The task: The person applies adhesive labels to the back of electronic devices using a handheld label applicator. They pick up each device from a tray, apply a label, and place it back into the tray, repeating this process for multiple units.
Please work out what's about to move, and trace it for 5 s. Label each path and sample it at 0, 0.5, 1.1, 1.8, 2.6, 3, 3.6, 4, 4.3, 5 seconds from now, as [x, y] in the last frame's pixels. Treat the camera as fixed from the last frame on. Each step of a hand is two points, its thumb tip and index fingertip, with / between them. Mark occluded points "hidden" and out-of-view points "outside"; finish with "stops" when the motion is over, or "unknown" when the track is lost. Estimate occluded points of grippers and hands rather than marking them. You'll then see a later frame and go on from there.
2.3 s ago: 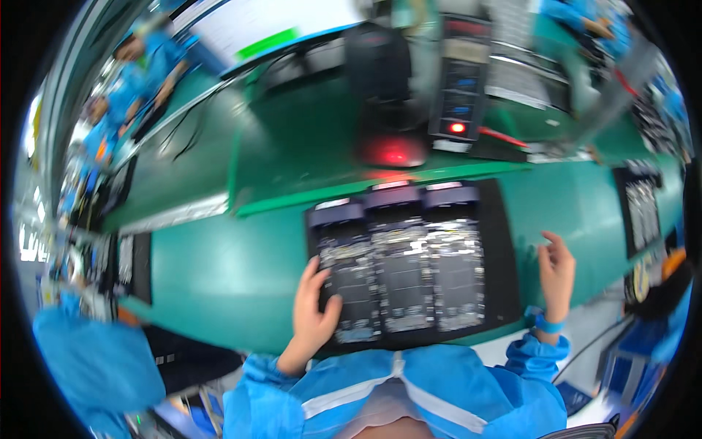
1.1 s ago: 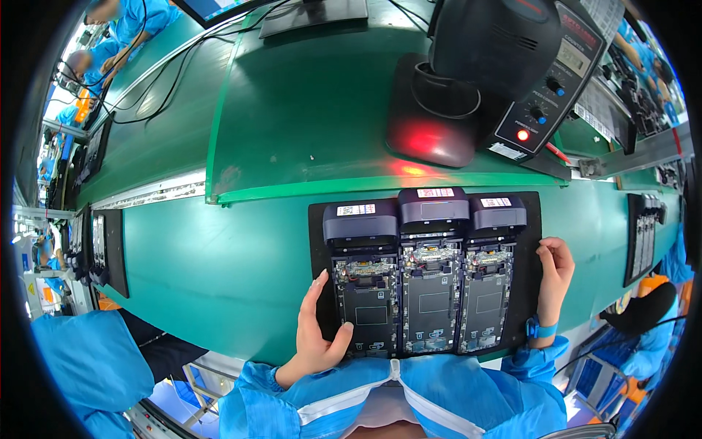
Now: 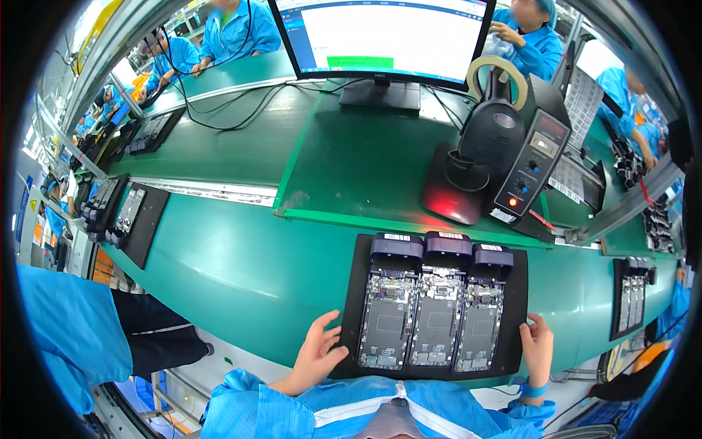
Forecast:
black foam tray: [434, 307] [461, 323] [591, 343] [615, 261] [605, 176] [605, 176] hidden hidden hidden hidden
open purple device housing: [389, 304] [403, 293] [600, 300] [619, 218] hidden hidden hidden hidden hidden hidden
open purple device housing: [440, 304] [452, 308] [594, 335] [618, 238] hidden hidden hidden hidden hidden hidden
open purple device housing: [483, 311] [491, 324] [585, 374] [619, 261] hidden hidden hidden hidden hidden hidden
black foam tray: hidden hidden hidden hidden hidden [158, 230] [158, 230] [241, 230] [250, 234] [438, 315]
open purple device housing: hidden hidden hidden hidden hidden hidden hidden [208, 213] [215, 213] [406, 296]
open purple device housing: hidden hidden hidden hidden hidden hidden hidden [219, 226] [225, 232] [462, 310]
open purple device housing: hidden hidden hidden hidden hidden hidden hidden [253, 229] [259, 239] [503, 313]
left hand: [344, 349]/[338, 317] [364, 337]/[374, 290] [565, 271]/[575, 280] [589, 244]/[583, 220] [578, 286]/[588, 266] [375, 335]/[385, 321] [290, 376]/[281, 372] [279, 335]/[269, 331] [307, 409]/[300, 410] [361, 329]/[359, 288]
right hand: [525, 326]/[531, 315] [517, 340]/[515, 331] [576, 406]/[586, 397] [627, 292]/[635, 289] [598, 250]/[600, 241] [400, 352]/[393, 348] [306, 323]/[327, 329] [314, 234]/[312, 238] [301, 242]/[298, 248] [518, 322]/[524, 312]

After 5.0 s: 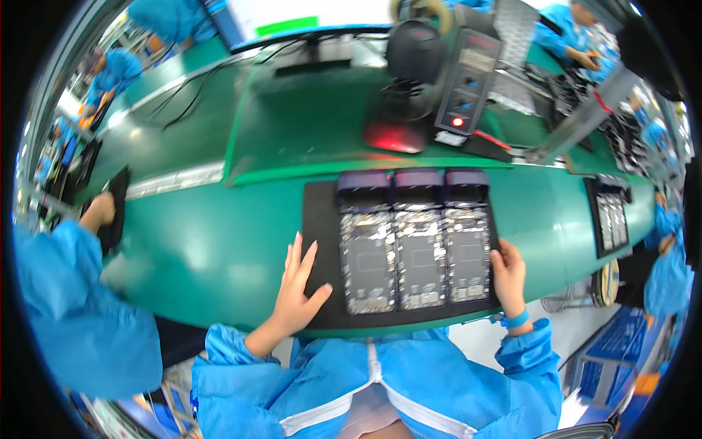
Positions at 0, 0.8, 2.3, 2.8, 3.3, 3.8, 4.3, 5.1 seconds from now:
open purple device housing: [366, 245] [375, 241] [344, 203] [348, 225] [315, 215] [343, 257] stops
open purple device housing: [420, 241] [434, 256] [434, 256] [434, 256] [434, 256] [434, 256] [424, 244] [326, 132]
open purple device housing: [468, 238] [486, 224] stops
white barcode label: hidden [525, 107] [397, 221] [392, 230] [262, 173] [321, 179] stops
white barcode label: hidden hidden hidden hidden hidden hidden [444, 121] [484, 120]
left hand: [328, 288]/[315, 244] [336, 229]/[346, 214] [351, 233]/[351, 210] [361, 236]/[352, 198] [324, 239]/[295, 203] [357, 268]/[327, 213] [421, 271]/[426, 252] [353, 153]/[351, 135]
right hand: [495, 253]/[498, 242] [529, 110]/[521, 117] [380, 253]/[399, 206] [373, 253]/[394, 215] [469, 109]/[479, 106] [514, 106]/[510, 112] [467, 101]/[458, 115] [476, 128]/[484, 107]

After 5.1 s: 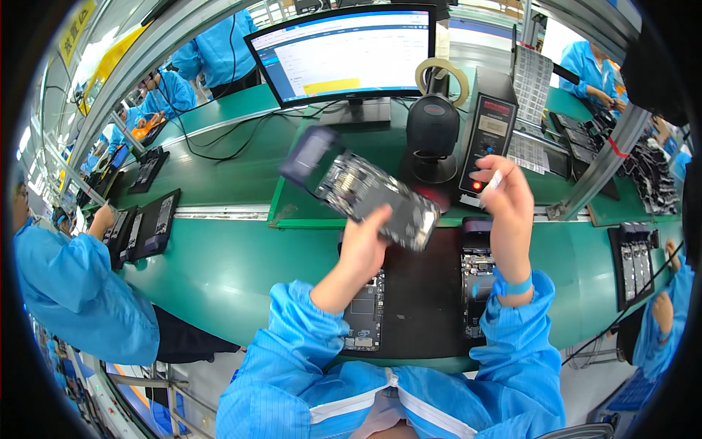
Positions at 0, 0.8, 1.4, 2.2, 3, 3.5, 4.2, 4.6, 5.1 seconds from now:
open purple device housing: [362, 192] [403, 246] [414, 291] [431, 292] stops
open purple device housing: [478, 280] [478, 280] [478, 280] [496, 278] [372, 168] [407, 251] [400, 281] [362, 301] [484, 281]
white barcode label: [494, 181] [424, 250] [425, 224] stops
white barcode label: hidden hidden hidden [544, 167] [496, 182] [456, 263] [424, 296] [371, 311] [492, 210]
left hand: [386, 208]/[387, 192] [406, 273]/[410, 254] [410, 311]/[397, 269] [490, 297]/[487, 296] [388, 169]/[399, 167] [409, 260]/[409, 220] [403, 280]/[395, 238] [402, 299]/[400, 259] [349, 313]/[330, 280]
right hand: [478, 190]/[488, 172] [408, 258]/[429, 238] [558, 165]/[553, 182] [548, 169]/[540, 175] [500, 160]/[497, 176] [437, 286]/[459, 240] [424, 304]/[443, 267] [409, 285]/[414, 211] [503, 283]/[513, 265]

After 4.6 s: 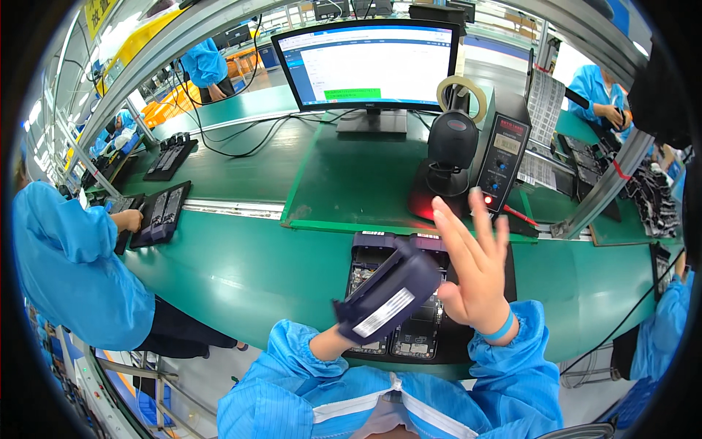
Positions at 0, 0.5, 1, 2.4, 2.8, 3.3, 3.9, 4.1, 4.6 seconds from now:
black foam tray: [432, 302] [432, 302] [432, 302] [432, 302] [432, 302] [432, 302] [433, 302] [458, 305] [523, 299]
open purple device housing: [369, 280] [369, 280] [389, 295] [392, 303] [392, 303] [392, 303] [393, 297] [446, 294] [517, 295]
open purple device housing: [419, 324] [419, 324] [419, 324] [419, 324] [419, 324] [419, 324] [433, 286] [445, 303] [530, 297]
open purple device housing: [389, 294] [490, 289] [480, 296] [478, 280] [479, 277] [483, 280] [467, 288] [473, 309] [555, 298]
white barcode label: [373, 233] [373, 233] [400, 236] [399, 241] [399, 241] [399, 241] [401, 234] [453, 237] hidden
white barcode label: [428, 236] [428, 236] [428, 236] [428, 236] [428, 236] [428, 236] [442, 237] [480, 245] hidden
white barcode label: [384, 312] [500, 224] [489, 239] [490, 244] [489, 245] [486, 247] [482, 240] [511, 251] hidden
left hand: [415, 301]/[415, 263] [357, 316]/[340, 282] [383, 337]/[370, 299] [375, 327]/[369, 292] [375, 329]/[369, 295] [362, 322]/[353, 286] [341, 306]/[358, 292] [383, 298]/[404, 286] [358, 272]/[372, 243]
right hand: [430, 283]/[437, 215] [507, 294]/[517, 277] [495, 300]/[516, 279] [497, 273]/[510, 244] [496, 274]/[507, 244] [494, 278]/[506, 246] [389, 353]/[394, 317] [380, 322]/[391, 298] [481, 324]/[490, 304]

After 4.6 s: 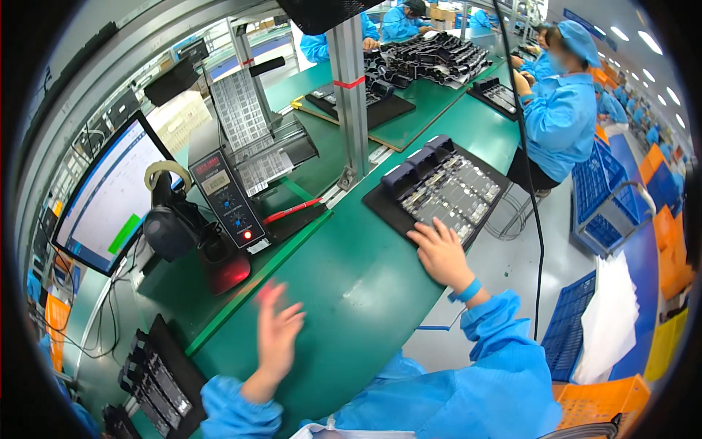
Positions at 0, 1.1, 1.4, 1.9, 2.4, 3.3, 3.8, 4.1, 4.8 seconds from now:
black foam tray: [437, 202] [500, 116] stops
black foam tray: [167, 379] [208, 354] [247, 375] [370, 294] [372, 282] stops
open purple device housing: hidden [156, 384] [191, 413] [326, 311] [337, 290] [337, 311] [285, 299] [246, 222] [310, 274]
open purple device housing: hidden [175, 364] [212, 389] [362, 277] [374, 260] stops
open purple device housing: hidden [200, 330] [232, 350] [389, 237] [403, 223] [405, 230] stops
white barcode label: hidden hidden hidden hidden hidden [353, 121] [290, 182] [359, 152] [362, 246]
left hand: [298, 320]/[280, 286] [169, 410]/[159, 413] [215, 433]/[194, 430] [356, 344]/[308, 328] [351, 331]/[312, 309] [354, 340]/[328, 311] [293, 303]/[289, 282] [261, 213]/[268, 201] [326, 304]/[310, 282]
right hand: [424, 252]/[414, 233] [287, 314]/[279, 310] [315, 336]/[307, 322] [451, 235]/[442, 228] [419, 212]/[411, 186] [364, 113]/[363, 122] [312, 170]/[307, 182] [355, 116]/[360, 137] [376, 271]/[350, 229]

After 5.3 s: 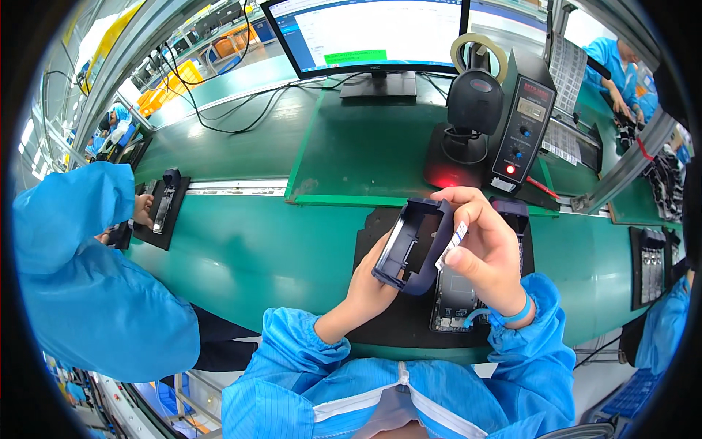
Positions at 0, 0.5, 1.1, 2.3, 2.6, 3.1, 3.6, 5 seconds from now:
open purple device housing: [412, 247] [378, 247] [395, 274] stops
open purple device housing: [454, 296] [454, 296] [454, 296] [399, 147] [433, 187] [454, 213] [448, 227] [439, 310]
open purple device housing: [512, 225] [512, 225] [512, 225] [512, 225] [512, 225] [512, 225] [512, 225] [464, 260]
white barcode label: [451, 246] [368, 247] [388, 205] stops
white barcode label: hidden hidden [570, 150] [521, 172] [495, 183] [486, 208] [455, 220] [431, 202]
left hand: [404, 264]/[405, 226] [395, 272]/[381, 238] [406, 300]/[395, 251] [410, 156]/[419, 150] [435, 228]/[434, 213] [439, 249]/[438, 241] [439, 261]/[437, 232] [465, 291]/[470, 269]
right hand: [442, 260]/[456, 229] [482, 185]/[494, 177] [573, 155]/[564, 166] [623, 181]/[607, 180] [491, 204]/[500, 166] [482, 212]/[493, 199] [510, 164]/[506, 154] [564, 154]/[560, 160]

